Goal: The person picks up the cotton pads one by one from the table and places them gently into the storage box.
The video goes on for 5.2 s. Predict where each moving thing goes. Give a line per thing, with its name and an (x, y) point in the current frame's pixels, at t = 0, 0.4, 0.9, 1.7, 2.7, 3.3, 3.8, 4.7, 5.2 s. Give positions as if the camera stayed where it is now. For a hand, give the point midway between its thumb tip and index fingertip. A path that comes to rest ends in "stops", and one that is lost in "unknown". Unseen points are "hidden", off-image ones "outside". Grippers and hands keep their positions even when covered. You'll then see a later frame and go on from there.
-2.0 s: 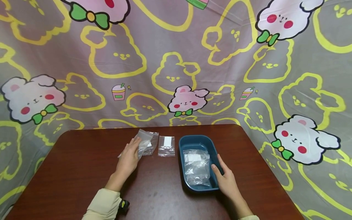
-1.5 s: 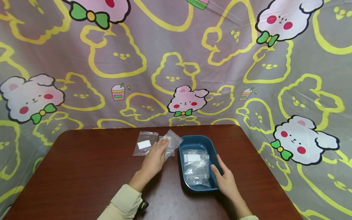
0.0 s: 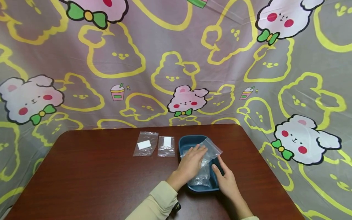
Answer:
cotton pad in clear zip bag: (205, 154) (203, 158) (200, 159) stops
cotton pad in clear zip bag: (145, 144) (145, 144) (145, 144) (145, 144) (145, 144) (148, 143) (148, 144) (149, 142) (155, 140)
left hand: (206, 153) (204, 153) (191, 148) (159, 140) (149, 141) (149, 142) (148, 143) (147, 140) (153, 136)

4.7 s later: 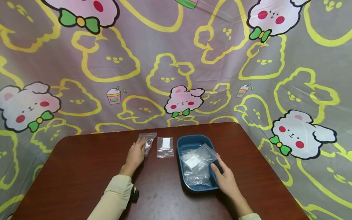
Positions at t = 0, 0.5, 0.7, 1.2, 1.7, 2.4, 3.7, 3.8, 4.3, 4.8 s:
cotton pad in clear zip bag: (145, 144) (150, 141) (153, 141) (165, 142) (189, 145) (203, 152) (202, 161) (202, 161) (201, 161) (198, 161)
left hand: (145, 142) (150, 138) (153, 138) (165, 140) (190, 145) (204, 151) (205, 155) unknown

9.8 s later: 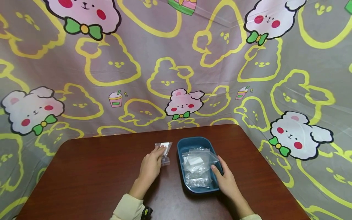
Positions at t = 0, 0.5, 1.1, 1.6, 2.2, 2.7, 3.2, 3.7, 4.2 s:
cotton pad in small clear zip bag: (163, 153) (166, 156) (174, 159) (187, 159) (198, 159) (199, 160) (198, 161) (196, 163) (194, 162)
left hand: (164, 151) (166, 155) (176, 157) (190, 158) (200, 157) (200, 158) (201, 159) (195, 160) (168, 155)

